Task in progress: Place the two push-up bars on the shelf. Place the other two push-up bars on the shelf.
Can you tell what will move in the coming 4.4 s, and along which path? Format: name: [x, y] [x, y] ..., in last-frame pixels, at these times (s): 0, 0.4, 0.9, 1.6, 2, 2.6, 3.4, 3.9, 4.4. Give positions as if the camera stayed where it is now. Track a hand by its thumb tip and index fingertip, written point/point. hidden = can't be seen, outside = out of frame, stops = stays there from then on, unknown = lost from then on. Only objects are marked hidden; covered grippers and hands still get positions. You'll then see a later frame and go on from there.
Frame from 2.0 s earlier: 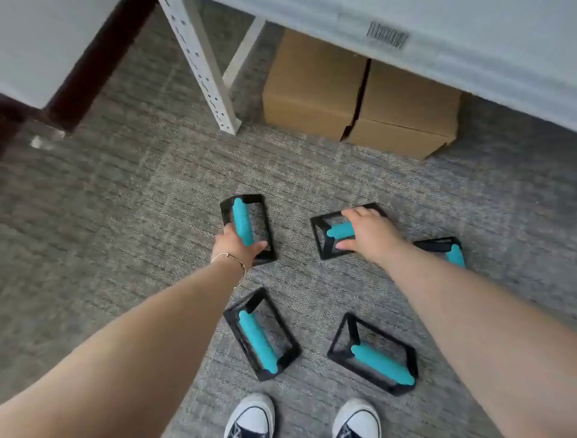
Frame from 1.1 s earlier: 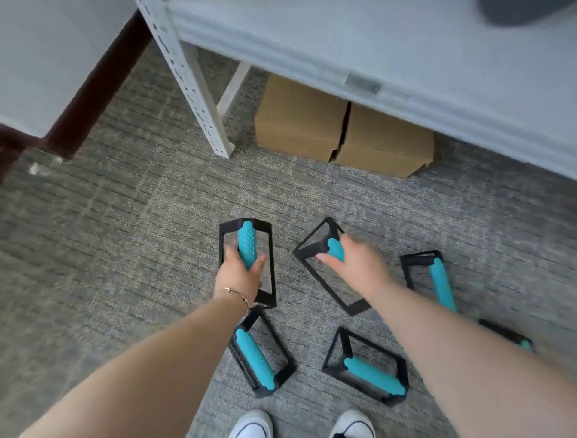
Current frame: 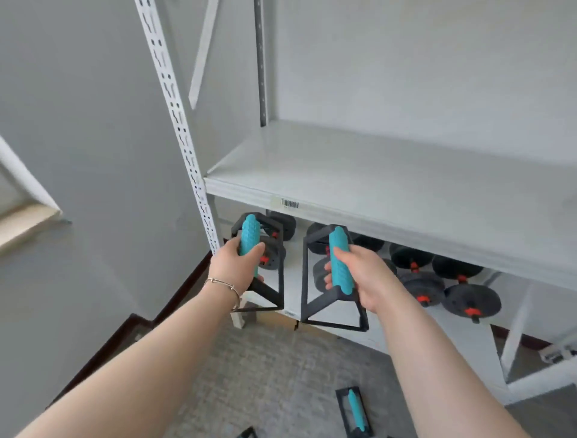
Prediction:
black push-up bar with teal grip: [255, 262] [258, 195] [264, 140] [271, 147] stops
black push-up bar with teal grip: [335, 275] [337, 201] [321, 151] [315, 157] stops
black push-up bar with teal grip: [247, 433] [247, 433] [247, 433] [247, 433] [247, 433] [247, 433] [247, 433] outside outside
left hand: [261, 242]/[253, 244] [264, 177]/[258, 184] [269, 125]/[267, 132] [276, 134]/[271, 140] [283, 153]/[276, 135] [301, 293]/[293, 266] outside/[265, 415] outside outside
right hand: [333, 250]/[330, 251] [338, 177]/[336, 181] [324, 135]/[325, 139] [316, 141]/[317, 149] [319, 155]/[340, 146] [344, 305]/[359, 287] outside/[329, 437] outside outside

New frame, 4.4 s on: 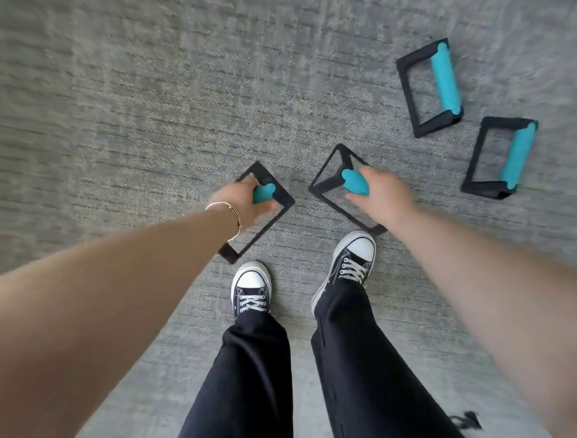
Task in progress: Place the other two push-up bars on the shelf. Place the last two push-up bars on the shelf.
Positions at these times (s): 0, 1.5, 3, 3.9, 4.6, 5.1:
black push-up bar with teal grip: [431, 88] [431, 88] [431, 88] [431, 88] [440, 86] [418, 92]
black push-up bar with teal grip: [500, 157] [500, 157] [500, 157] [500, 157] [509, 147] [483, 160]

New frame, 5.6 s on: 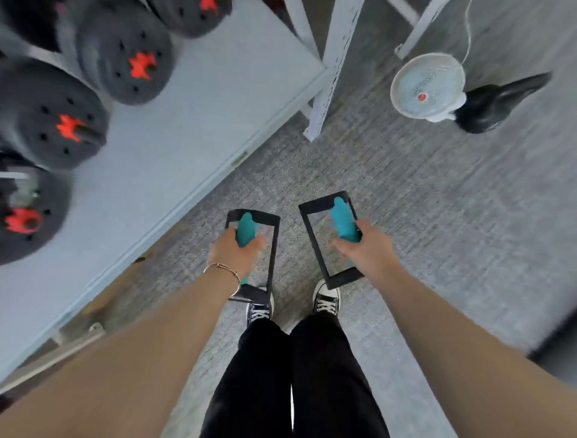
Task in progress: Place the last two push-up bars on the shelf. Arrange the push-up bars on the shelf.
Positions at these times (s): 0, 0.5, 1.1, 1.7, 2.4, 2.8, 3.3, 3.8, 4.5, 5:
black push-up bar with teal grip: [250, 256] [144, 163] hidden hidden hidden hidden hidden hidden hidden hidden
black push-up bar with teal grip: [334, 238] outside hidden hidden hidden hidden hidden hidden hidden hidden

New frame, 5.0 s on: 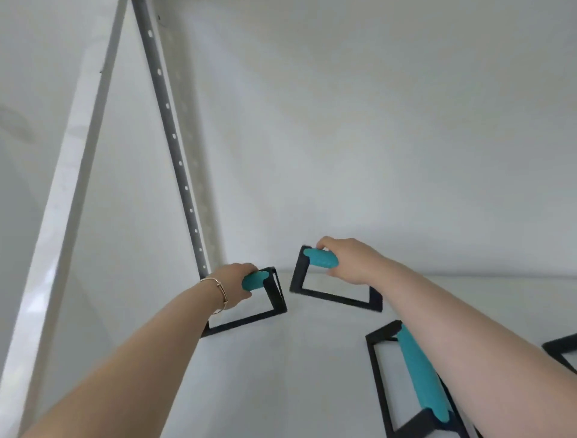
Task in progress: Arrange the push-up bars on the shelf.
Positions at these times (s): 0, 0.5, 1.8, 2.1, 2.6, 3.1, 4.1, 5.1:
black push-up bar with teal grip: [243, 300] [254, 293] [258, 285] [258, 285] [258, 285] [256, 280] stops
black push-up bar with teal grip: [336, 275] [342, 295] [336, 283] stops
black push-up bar with teal grip: [417, 379] [417, 379] [417, 379] [417, 379] [417, 379] [417, 379] [375, 375] [247, 341]
black push-up bar with teal grip: [563, 352] [563, 352] [563, 352] [563, 352] [563, 352] [563, 352] [496, 389] [356, 342]
left hand: [248, 289]/[256, 273] [262, 282]/[275, 269] [274, 269]/[278, 259] [273, 270]/[278, 260] [273, 269]/[278, 259] [294, 273]/[282, 256] [413, 365]/[378, 351] [269, 334]/[267, 312]
right hand: [331, 270]/[319, 250] [326, 286]/[320, 270] [320, 266]/[316, 260] [321, 266]/[316, 259] [321, 267]/[317, 259] [344, 273]/[355, 252] [455, 352]/[465, 318] [329, 327]/[337, 305]

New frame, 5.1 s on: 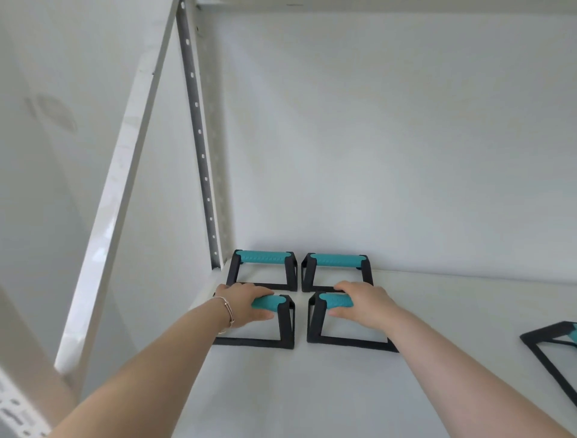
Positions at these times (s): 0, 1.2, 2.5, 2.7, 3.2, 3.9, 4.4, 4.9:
black push-up bar with teal grip: [252, 319] [255, 308] [257, 306] stops
black push-up bar with teal grip: [352, 319] [344, 311] stops
black push-up bar with teal grip: [554, 354] [554, 354] [554, 354] [554, 354] [554, 354] [554, 354] [539, 377] [465, 355]
left hand: [274, 309]/[273, 292] [284, 297]/[273, 285] [285, 294]/[273, 285] [285, 295]/[274, 284] [292, 291]/[276, 266] [551, 327]/[509, 289] outside/[571, 337] [534, 347]/[519, 326]
right hand: [328, 307]/[336, 290] [321, 296]/[337, 294] [320, 296]/[337, 295] [320, 295]/[337, 294] [329, 294]/[349, 279] outside outside outside

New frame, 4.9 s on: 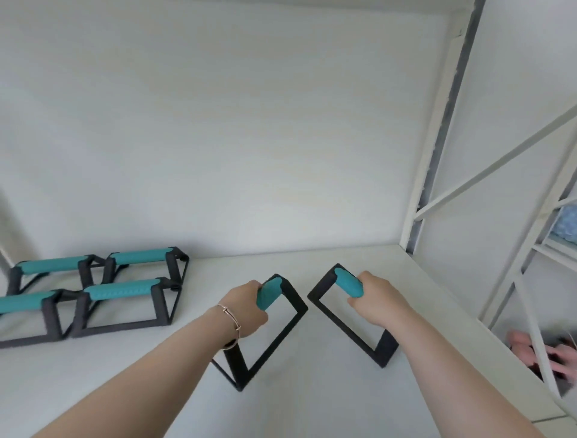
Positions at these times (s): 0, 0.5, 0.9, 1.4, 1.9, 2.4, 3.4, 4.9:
black push-up bar with teal grip: [258, 327] [55, 376] outside outside outside outside outside outside
black push-up bar with teal grip: [357, 312] [220, 333] [134, 362] [127, 368] [120, 363] [124, 360] [124, 360] [118, 354]
left hand: [260, 310]/[262, 293] [72, 355]/[79, 337] outside outside outside outside/[3, 341] outside/[4, 340] outside
right hand: [354, 298]/[359, 290] [167, 323]/[178, 311] [55, 359]/[74, 336] [29, 366]/[66, 340] [5, 360]/[70, 337] [13, 358]/[72, 334] [16, 357]/[71, 335] [34, 365]/[80, 334]

